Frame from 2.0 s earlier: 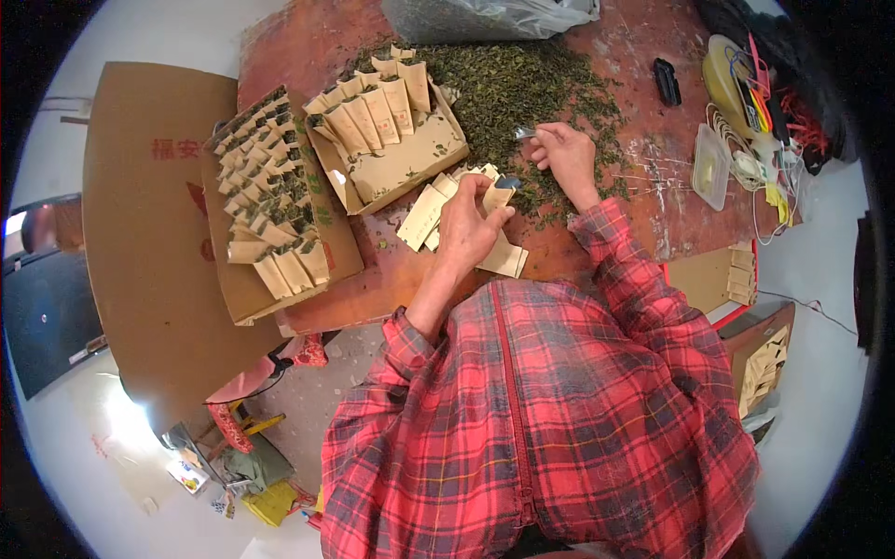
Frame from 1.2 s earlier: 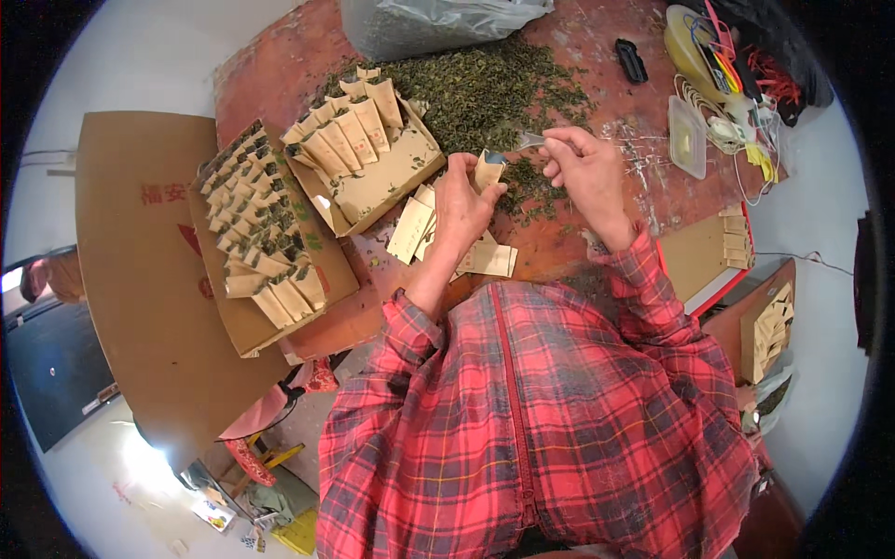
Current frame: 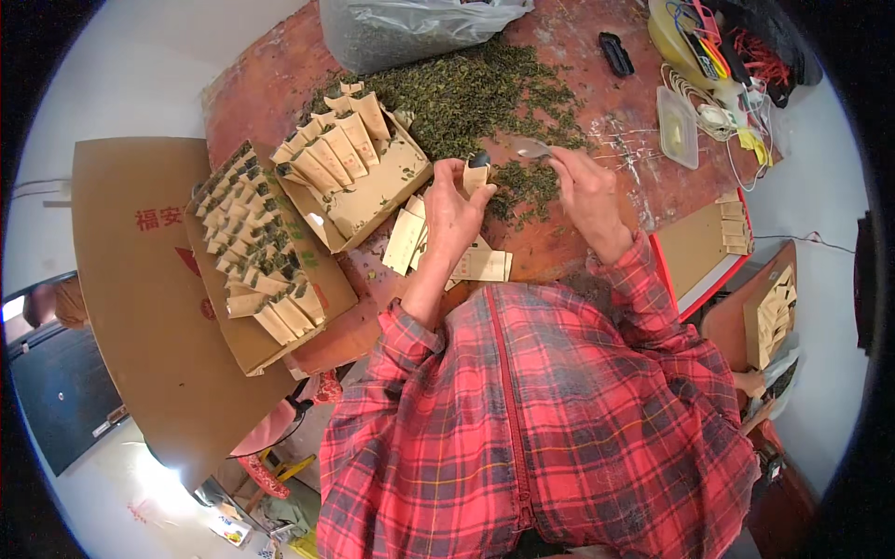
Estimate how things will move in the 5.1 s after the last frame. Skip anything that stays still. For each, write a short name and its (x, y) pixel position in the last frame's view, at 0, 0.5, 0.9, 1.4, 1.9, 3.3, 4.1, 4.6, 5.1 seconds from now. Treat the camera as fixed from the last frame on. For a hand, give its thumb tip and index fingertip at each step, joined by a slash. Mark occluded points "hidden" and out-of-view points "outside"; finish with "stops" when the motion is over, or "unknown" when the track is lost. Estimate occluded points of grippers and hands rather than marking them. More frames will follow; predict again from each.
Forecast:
metal spoon: (538, 151) (530, 149) (488, 129) (497, 127) (517, 131) (507, 144) (523, 118) (506, 112) (521, 120)
right hand: (557, 163)/(553, 150) (541, 154)/(543, 146) (494, 129)/(494, 125) (511, 128)/(507, 124) (540, 135)/(532, 128) (537, 169)/(523, 151) (534, 121)/(534, 115) (521, 111)/(516, 108) (542, 122)/(535, 116)

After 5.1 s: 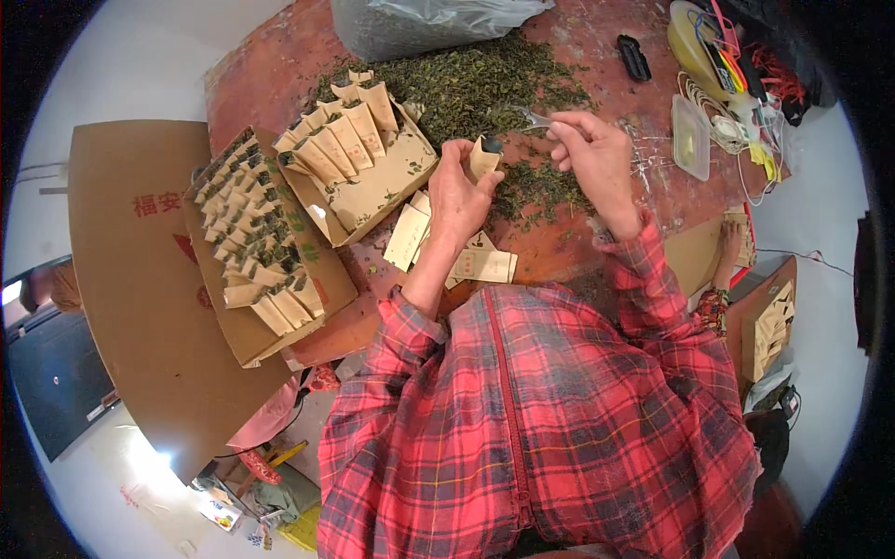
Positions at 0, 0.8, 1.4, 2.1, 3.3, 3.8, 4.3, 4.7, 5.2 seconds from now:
metal spoon: (536, 120) (512, 139) (508, 144) (501, 154) (531, 168) (533, 170) (523, 175) stops
kraft paper tea pouch: (484, 159) (485, 163) (486, 161) (487, 165) (382, 119) stops
left hand: (496, 175)/(469, 150) (499, 176)/(468, 151) (500, 175)/(468, 150) (500, 180)/(472, 155) (400, 124)/(365, 121) (391, 133)/(360, 125) (424, 254)/(394, 225) (423, 250)/(392, 226) (432, 248)/(401, 225)
right hand: (557, 123)/(550, 117) (531, 163)/(526, 148) (537, 170)/(525, 150) (529, 178)/(516, 159) (552, 177)/(546, 165) (554, 179)/(548, 167) (544, 180)/(538, 170) stops

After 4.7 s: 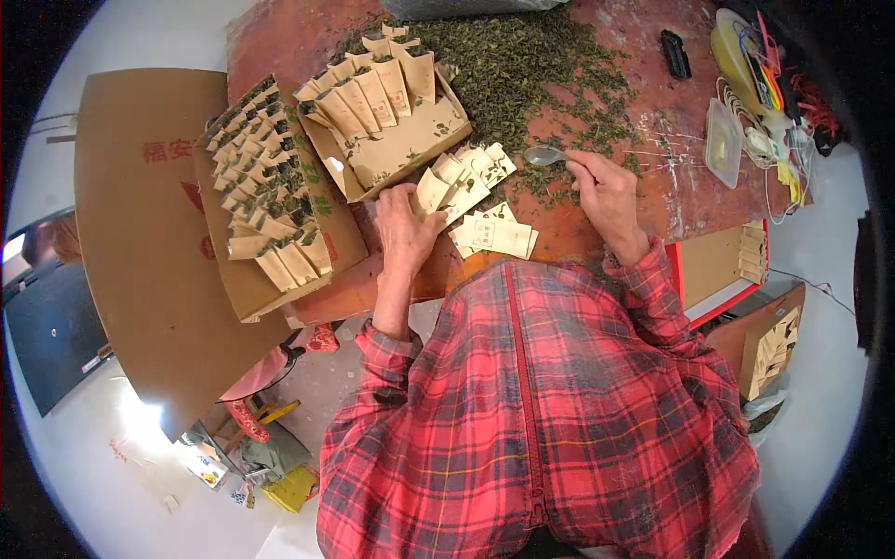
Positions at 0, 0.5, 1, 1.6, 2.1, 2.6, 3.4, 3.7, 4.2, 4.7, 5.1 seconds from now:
metal spoon: (552, 155) (554, 153) (528, 159) (520, 168) (510, 175) (506, 176) (552, 134) (522, 131) (523, 120) (535, 125) (527, 135)
kraft paper tea pouch: (431, 191) (437, 195) (473, 183) (479, 181) (484, 184) (487, 186) (480, 186) (484, 184) (484, 173) (485, 160) (484, 158)
left hand: (441, 215)/(411, 188) (451, 214)/(422, 187) (481, 212)/(457, 168) (481, 208)/(460, 166) (490, 211)/(467, 168) (497, 207)/(476, 174) (488, 205)/(467, 175) (492, 204)/(472, 174) (493, 196)/(473, 166) (496, 181)/(472, 151) (497, 178)/(472, 148)
right hand: (574, 163)/(570, 151) (573, 164)/(569, 150) (553, 168)/(545, 153) (543, 175)/(538, 162) (543, 193)/(525, 177) (536, 207)/(518, 185) (565, 143)/(566, 136) (527, 127)/(527, 121) (537, 118)/(530, 117) (555, 126)/(545, 121) (546, 140)/(538, 130)

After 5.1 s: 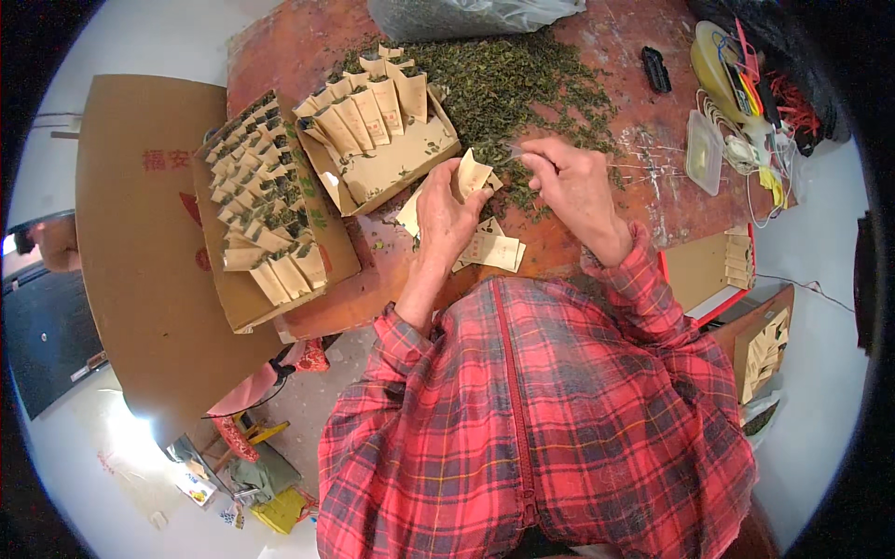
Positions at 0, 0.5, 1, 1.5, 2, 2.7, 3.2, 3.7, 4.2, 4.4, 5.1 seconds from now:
metal spoon: (513, 151) (497, 156) (548, 132) (508, 130) (517, 124) (521, 138) (512, 145) (502, 146) stops
right hand: (531, 155)/(523, 146) (514, 178)/(507, 162) (558, 135)/(559, 127) (514, 125)/(510, 124) (532, 123)/(526, 122) (538, 142)/(531, 136) (524, 150)/(521, 142) (521, 162)/(516, 149) (539, 166)/(524, 145) (524, 166)/(515, 154) (527, 166)/(516, 151)

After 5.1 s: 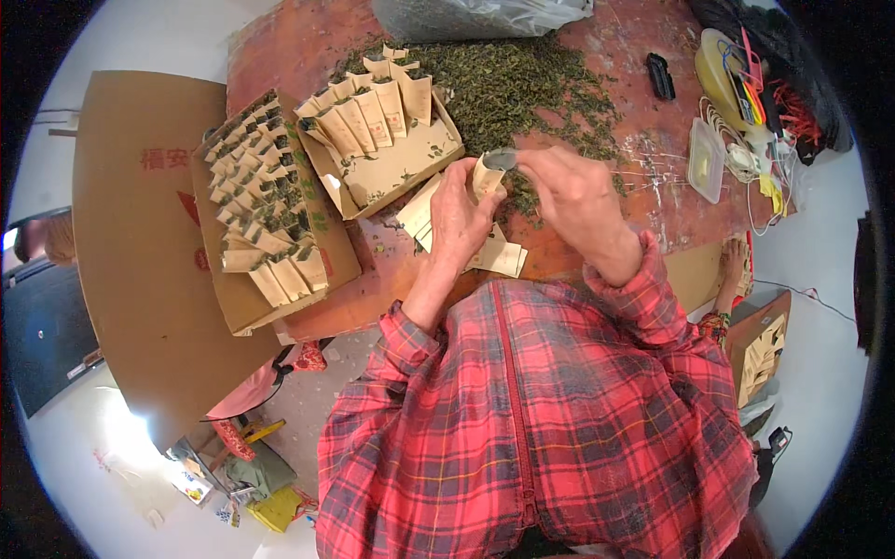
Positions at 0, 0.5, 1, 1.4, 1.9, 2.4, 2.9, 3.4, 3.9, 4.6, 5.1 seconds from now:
metal spoon: (508, 159) (535, 147) (538, 163) (534, 167) (536, 170) (530, 177) (530, 179) (531, 175) (524, 163) (500, 181) (498, 187)
kraft paper tea pouch: (487, 176) (388, 121) (403, 110) (401, 105) (402, 112) stops
kraft paper tea pouch: hidden (430, 200) (430, 200) (430, 200) (430, 200) (436, 197) (442, 199) (439, 200) (453, 196) (465, 196) (469, 196)
left hand: (500, 195)/(477, 165) (417, 134)/(375, 120) (421, 117)/(388, 111) (421, 115)/(383, 104) (441, 209)/(417, 187) (442, 223)/(413, 190) (445, 224)/(419, 193) (442, 221)/(421, 192) (456, 218)/(434, 182) (465, 219)/(447, 180) (470, 221)/(450, 181)
right hand: (531, 173)/(521, 159) (563, 156)/(555, 142) (561, 168)/(556, 156) (556, 171)/(551, 160) (556, 173)/(553, 162) (548, 182)/(546, 176) (545, 184)/(545, 176) (545, 184)/(545, 176) (543, 170)/(542, 160) (520, 186)/(518, 177) (518, 191)/(518, 184)

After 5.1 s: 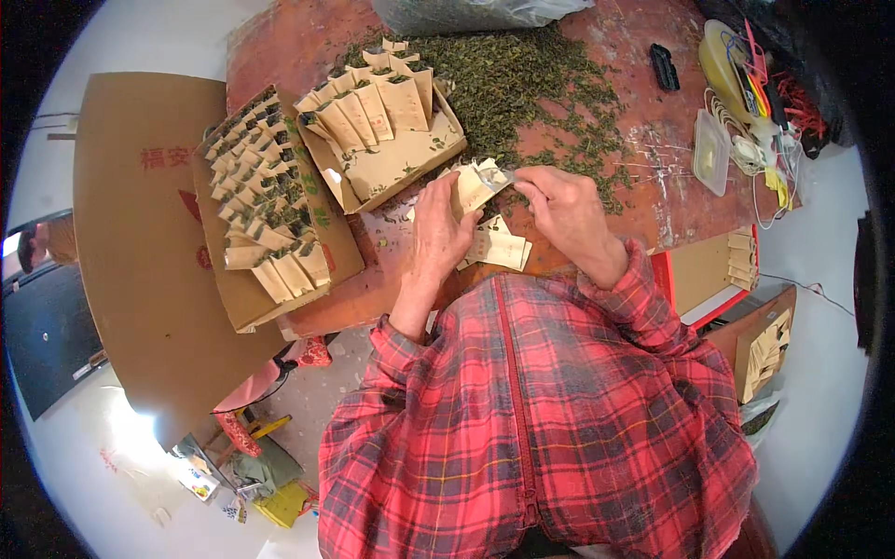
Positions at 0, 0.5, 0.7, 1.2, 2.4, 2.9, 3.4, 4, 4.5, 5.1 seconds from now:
metal spoon: (502, 179) (489, 181) (489, 181) (491, 175) (506, 168) (503, 172) (495, 179) (482, 186) stops
right hand: (523, 183)/(523, 176) (523, 204)/(500, 187) (522, 205)/(500, 187) (525, 190)/(507, 177) (528, 176)/(524, 163) (524, 180)/(521, 168) (517, 187)/(511, 179) (508, 206)/(492, 190) (514, 202)/(496, 186) (513, 206)/(499, 189)

